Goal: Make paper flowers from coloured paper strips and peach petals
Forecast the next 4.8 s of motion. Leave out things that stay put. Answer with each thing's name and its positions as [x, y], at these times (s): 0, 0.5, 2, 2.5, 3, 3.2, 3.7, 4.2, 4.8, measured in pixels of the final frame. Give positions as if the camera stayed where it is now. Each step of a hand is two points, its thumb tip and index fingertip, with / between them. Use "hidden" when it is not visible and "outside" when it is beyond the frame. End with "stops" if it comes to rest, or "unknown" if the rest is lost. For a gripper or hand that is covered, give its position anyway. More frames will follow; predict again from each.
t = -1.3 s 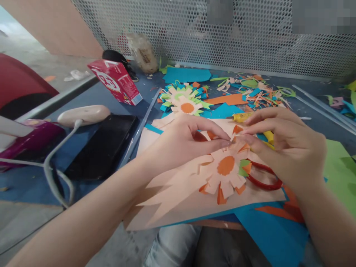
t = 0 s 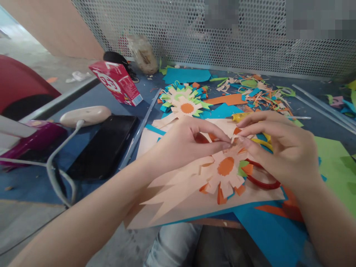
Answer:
peach paper flower with orange centre and ribbon tails: [225, 167] [226, 167] [226, 167] [226, 166] [228, 168] [228, 168] [227, 153] [233, 135] [233, 133]
left hand: [230, 144]/[232, 147] [233, 144]/[233, 148] [229, 144]/[233, 144] [228, 141]/[230, 140] [230, 143]/[234, 143] [229, 143]/[234, 143] [225, 126]/[220, 121] [219, 112]/[214, 108] [215, 112]/[213, 106]
right hand: [243, 139]/[239, 141] [242, 139]/[239, 141] [258, 129]/[247, 120] [244, 137]/[241, 138] [242, 138]/[245, 143] [246, 135]/[245, 139] [246, 131]/[247, 109] [243, 132]/[246, 113] [242, 130]/[249, 113]

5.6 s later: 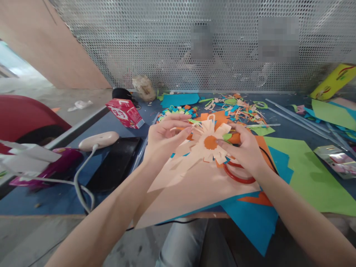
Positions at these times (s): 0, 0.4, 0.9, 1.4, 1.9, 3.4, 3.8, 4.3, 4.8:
peach paper flower with orange centre and ribbon tails: [210, 143] [210, 143] [210, 143] [210, 144] [210, 144] [209, 152] [208, 155] [209, 154] [209, 152]
left hand: [194, 128]/[192, 128] [193, 129]/[192, 128] [192, 129]/[192, 127] [190, 129]/[192, 126] [189, 127]/[195, 126] [185, 124]/[189, 123] [209, 147]/[213, 140] [208, 147]/[207, 140] [209, 148]/[208, 144]
right hand: [217, 140]/[222, 128] [217, 140]/[222, 128] [218, 140]/[222, 129] [218, 140]/[222, 129] [217, 139]/[222, 130] [222, 138]/[221, 126] [212, 150]/[205, 148] [217, 152]/[207, 149] [222, 145]/[214, 144]

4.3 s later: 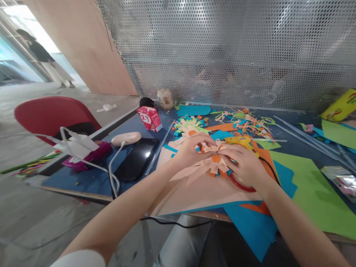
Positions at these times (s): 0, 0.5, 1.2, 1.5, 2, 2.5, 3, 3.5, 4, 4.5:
left hand: [216, 153]/[215, 147] [217, 153]/[216, 150] [217, 153]/[223, 151] [218, 155]/[224, 152] [205, 143]/[206, 137] [200, 138]/[202, 134] [195, 131]/[196, 129] [207, 149]/[211, 142] [207, 149]/[214, 139] [209, 145]/[209, 134]
right hand: [223, 158]/[215, 155] [228, 152]/[221, 150] [228, 154]/[221, 148] [230, 151]/[225, 148] [244, 137]/[248, 148] [253, 126]/[251, 127] [245, 125]/[248, 114] [230, 155]/[230, 154] [229, 149]/[233, 149] [235, 145]/[240, 144]

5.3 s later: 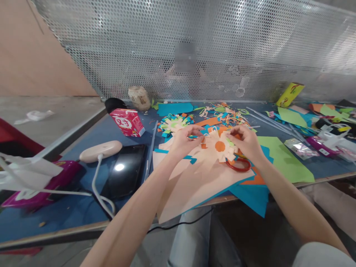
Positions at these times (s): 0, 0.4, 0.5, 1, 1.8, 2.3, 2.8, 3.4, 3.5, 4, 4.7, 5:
left hand: [203, 138]/[203, 130] [202, 137]/[203, 130] [203, 136]/[203, 130] [199, 132]/[200, 126] [203, 136]/[204, 127] [204, 135]/[204, 128] [179, 115]/[185, 111] [199, 129]/[204, 122] [200, 130]/[207, 123] [205, 135]/[210, 127] [209, 138]/[209, 130] [210, 137]/[209, 129]
right hand: [228, 136]/[230, 135] [227, 136]/[231, 135] [227, 135]/[231, 135] [227, 135]/[231, 135] [228, 136]/[231, 135] [228, 136]/[231, 135] [226, 137]/[228, 137] [212, 140]/[212, 135] [210, 139]/[210, 137] [219, 133]/[217, 136] [212, 139]/[209, 140] [214, 138]/[211, 141]

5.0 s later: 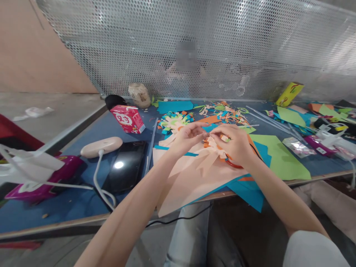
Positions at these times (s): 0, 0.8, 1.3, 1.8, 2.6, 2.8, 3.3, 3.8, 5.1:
peach paper flower with orange centre and ribbon tails: [217, 149] [220, 146] [219, 142] [220, 143] [220, 147] [219, 147] [214, 135] [212, 130] [217, 136]
left hand: [210, 134]/[209, 127] [204, 130]/[205, 129] [205, 134]/[208, 136] [204, 135]/[206, 137] [205, 142]/[207, 137] [211, 141]/[207, 132] [210, 136]/[204, 130] [207, 134]/[202, 130] [212, 141]/[206, 138]
right hand: [213, 135]/[211, 138] [237, 97]/[235, 102] [234, 96]/[238, 97] [246, 102]/[245, 94] [225, 138]/[222, 135] [227, 134]/[221, 130] [226, 118]/[225, 111] [213, 117]/[215, 113] [224, 116]/[224, 114]

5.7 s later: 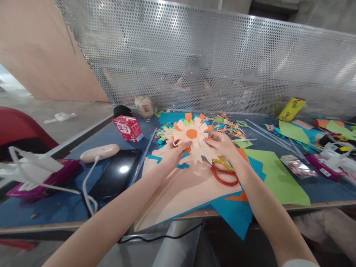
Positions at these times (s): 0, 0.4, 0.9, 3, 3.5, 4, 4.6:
peach paper flower with orange centre and ribbon tails: [192, 134] [187, 130] [192, 134] [196, 135] [197, 138] [192, 133] [203, 141]
left hand: [192, 142]/[185, 141] [186, 137]/[182, 135] [189, 140]/[181, 140] [191, 140]/[185, 138] [191, 142]/[187, 140] [188, 137]/[184, 136] [196, 144]/[192, 142]

